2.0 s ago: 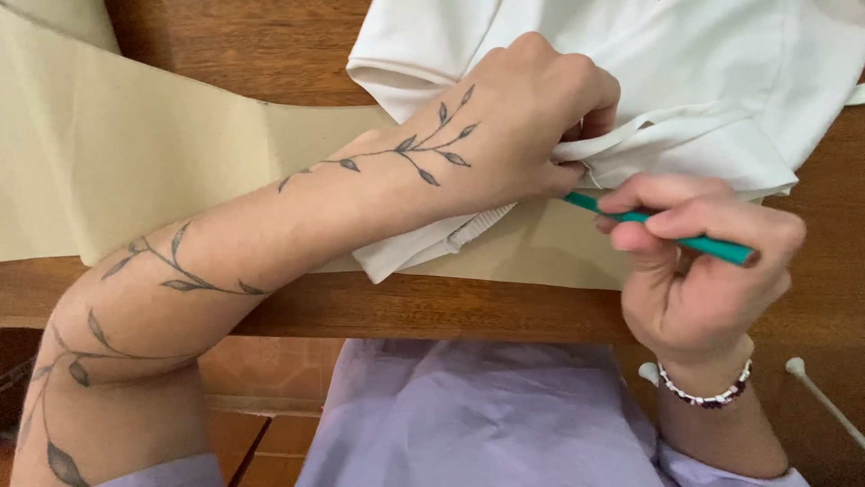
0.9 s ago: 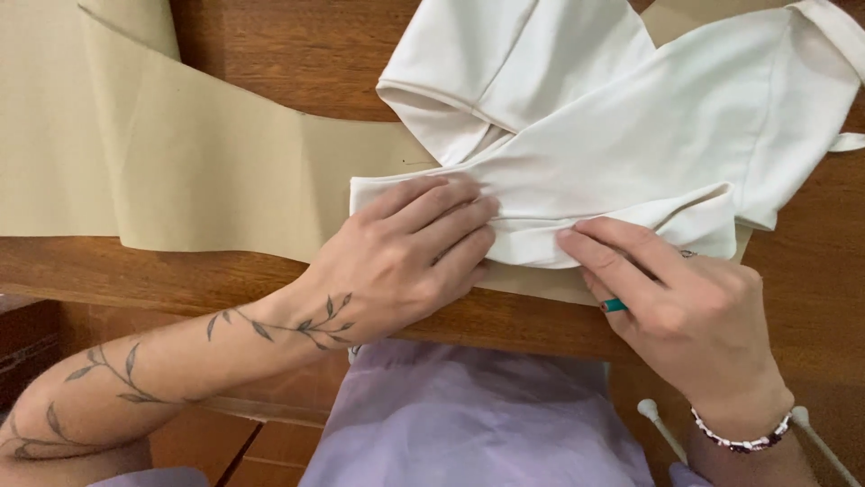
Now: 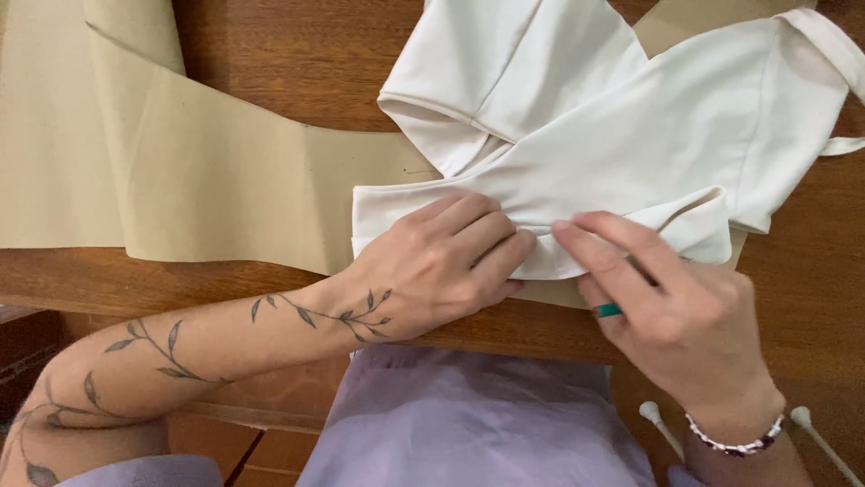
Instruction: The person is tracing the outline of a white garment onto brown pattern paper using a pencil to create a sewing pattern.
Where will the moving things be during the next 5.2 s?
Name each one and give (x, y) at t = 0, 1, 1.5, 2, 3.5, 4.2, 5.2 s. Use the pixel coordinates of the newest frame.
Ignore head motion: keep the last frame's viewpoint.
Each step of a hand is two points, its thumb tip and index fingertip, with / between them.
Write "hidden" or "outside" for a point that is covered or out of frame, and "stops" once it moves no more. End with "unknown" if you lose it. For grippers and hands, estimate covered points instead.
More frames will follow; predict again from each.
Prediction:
green pencil: (660, 294) (633, 257) (651, 214) (699, 271) (627, 245) (762, 321) (606, 252)
white crop top: (608, 156) (594, 136) (594, 113) (599, 129) (598, 129) (623, 131) (592, 143)
left hand: (522, 253)/(510, 247) (475, 211)/(485, 227) (503, 226)/(478, 203) (506, 195)/(487, 187) (511, 197)/(495, 186) (537, 181)/(519, 182) (419, 264)/(432, 245)
right hand: (589, 253)/(563, 227) (586, 239)/(539, 214) (578, 200)/(584, 177) (756, 332)/(733, 287) (613, 242)/(654, 240) (804, 327)/(807, 326) (525, 245)/(517, 230)

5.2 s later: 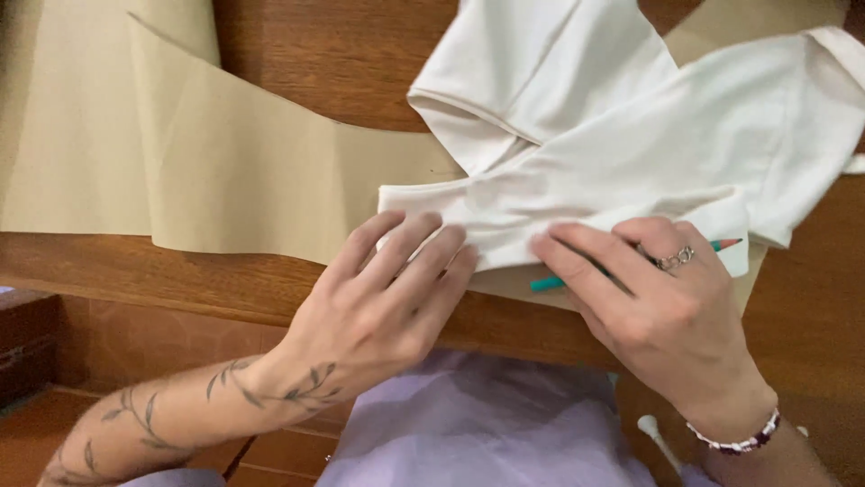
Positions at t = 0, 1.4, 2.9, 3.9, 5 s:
green pencil: (635, 264) (563, 249) (557, 204) (568, 200) (599, 248)
white crop top: (629, 156) (581, 132) (608, 124) (615, 126) (605, 133)
left hand: (451, 268)/(463, 250) (449, 254)/(449, 213) (463, 229)/(452, 219) (475, 227)/(442, 210) (489, 210)/(441, 204)
right hand: (552, 254)/(545, 239) (503, 248)/(488, 237) (514, 234)/(501, 209) (507, 227)/(521, 193) (585, 265)/(627, 241)

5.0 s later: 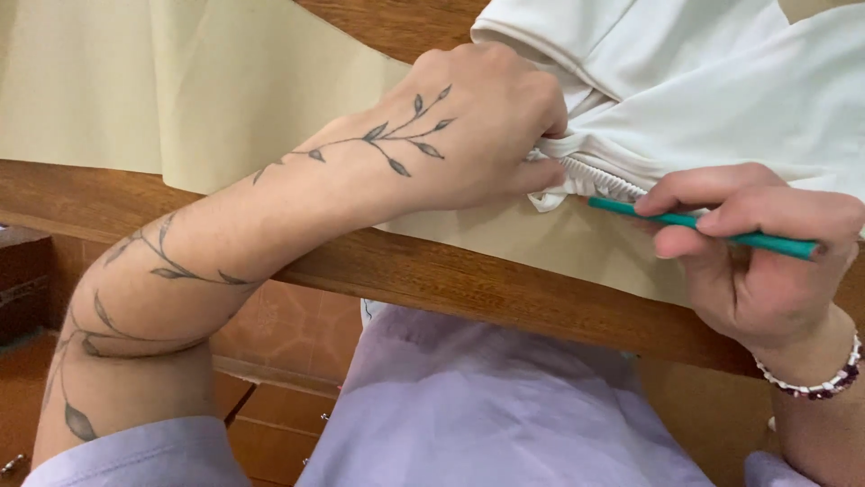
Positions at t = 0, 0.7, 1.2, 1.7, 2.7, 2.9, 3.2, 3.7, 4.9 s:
green pencil: (693, 223) (670, 214) (670, 227) (834, 319) outside outside outside (854, 341) (838, 316)
white crop top: (716, 88) (694, 87) (677, 86) (715, 100) (759, 100) (780, 95) (787, 78) (783, 66) (786, 62)
left hand: (553, 173)/(501, 162) (553, 171)/(517, 152) (561, 164)/(516, 135) (560, 196)/(509, 149) (565, 179)/(602, 187) (577, 146)/(635, 178) (590, 123)/(679, 164) (591, 119)/(674, 141) (593, 124)/(697, 116)
right hand: (672, 242)/(732, 217) (652, 226)/(702, 218) (699, 253)/(719, 232) (864, 313)/(808, 294) (785, 124)/(785, 108) (828, 103)/(862, 81) outside (832, 289)/(844, 311) (824, 264)/(832, 284)

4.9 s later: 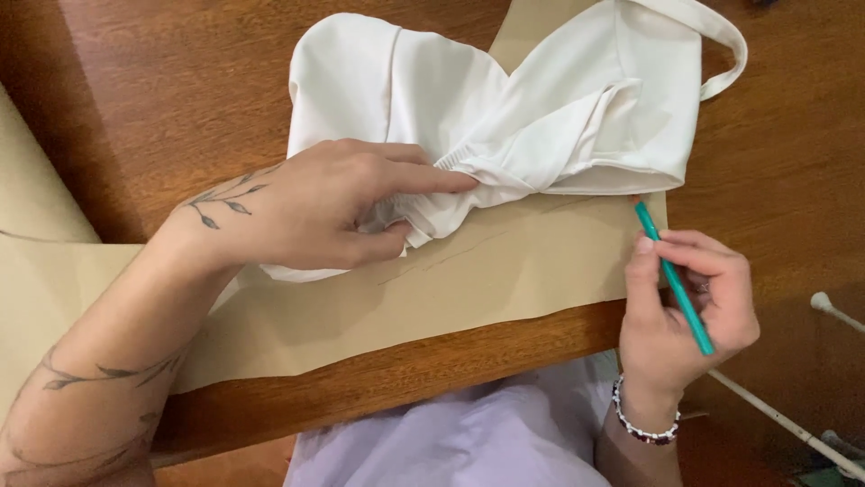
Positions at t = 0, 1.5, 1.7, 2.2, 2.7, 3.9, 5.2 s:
green pencil: (673, 275) (583, 297) (536, 322) (512, 334) (464, 352) (583, 302) (694, 351)
white crop top: (503, 129) (502, 133) (504, 132) (493, 135) (491, 143) (508, 134) (497, 140)
right hand: (643, 237)/(657, 250) (548, 274)/(558, 279) (513, 292)/(522, 300) (480, 308)/(487, 316) (440, 330)/(449, 331) (558, 269)/(568, 283) (685, 315)/(711, 335)

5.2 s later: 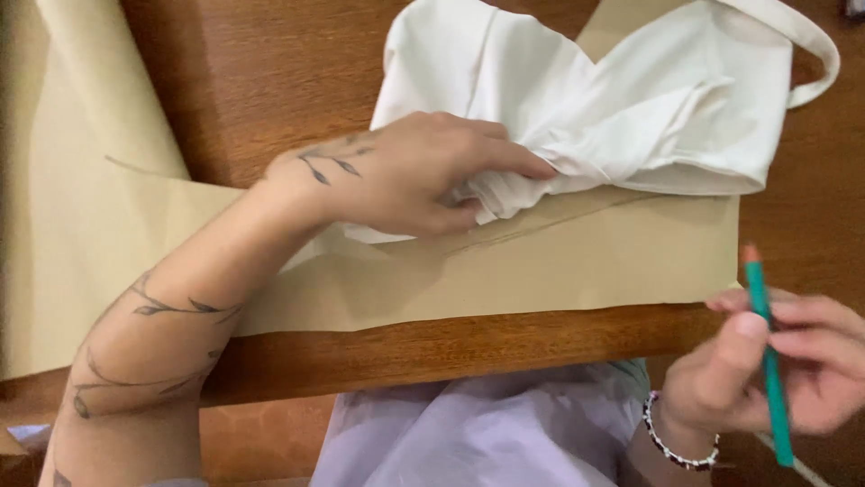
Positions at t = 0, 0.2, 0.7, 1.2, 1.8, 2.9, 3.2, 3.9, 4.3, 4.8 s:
green pencil: (768, 354) (820, 359) (631, 221) (615, 269) (518, 238) (766, 159) (594, 173) (644, 112) (568, 187) (522, 226)
white crop top: (584, 122) (569, 119) (542, 133) (533, 141) (521, 137) (564, 129) (557, 133) (559, 130) (534, 146) (490, 165)
left hand: (468, 206)/(550, 175) (462, 213)/(551, 191) (362, 300)/(392, 269) (373, 296)/(364, 292) (371, 270)/(348, 236) (379, 265)/(363, 234) (372, 248)/(362, 218) (364, 235)/(362, 225) (319, 287)/(311, 281) (334, 320)/(330, 326)
right hand: (762, 315)/(786, 341) (816, 340)/(818, 357) (574, 218)/(559, 200) (539, 257)/(541, 241) (464, 249)/(439, 208) (647, 126)/(639, 121) (509, 173)/(496, 165) (569, 128)/(550, 116) (518, 197)/(496, 191) (457, 217)/(452, 221)

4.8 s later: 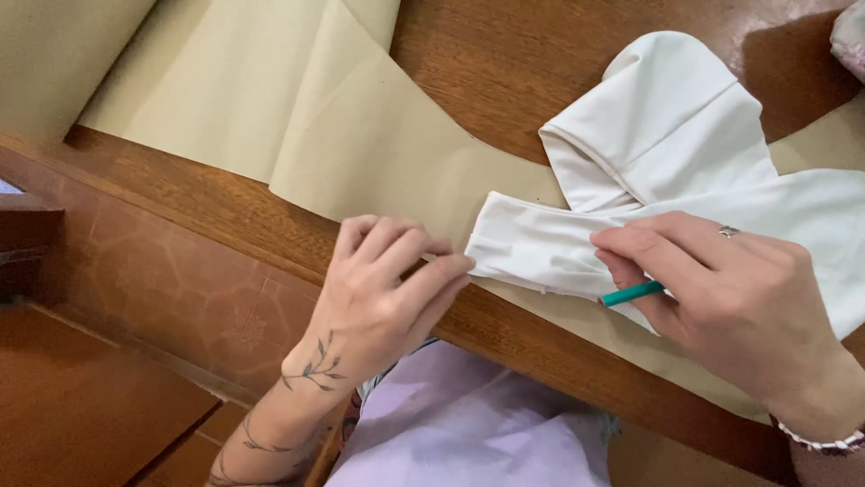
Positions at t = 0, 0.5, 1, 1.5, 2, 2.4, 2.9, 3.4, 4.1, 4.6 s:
green pencil: (680, 280) (664, 278) (651, 272) (666, 299) (758, 297) (745, 292) (746, 293) (763, 287) (846, 313) (647, 268)
white crop top: (710, 216) (711, 221) (708, 218) (705, 217) (712, 224) (705, 224) (712, 226) (717, 223) (724, 229) (717, 220)
left hand: (466, 262)/(462, 266) (492, 273)/(497, 280) (511, 274)/(470, 222) (581, 304)/(567, 289) (585, 379)/(581, 353) (594, 341)/(578, 259) (602, 332)/(593, 270) (582, 320)/(579, 312) (497, 251)/(507, 237) (528, 259)/(551, 220)
right hand: (618, 240)/(610, 240) (605, 248)/(603, 235) (572, 258)/(583, 221) (631, 266)/(578, 252) (702, 294)/(682, 301) (688, 282)/(663, 290) (684, 288)/(677, 286) (701, 277)/(698, 285) (732, 272)/(736, 258) (567, 282)/(584, 214)

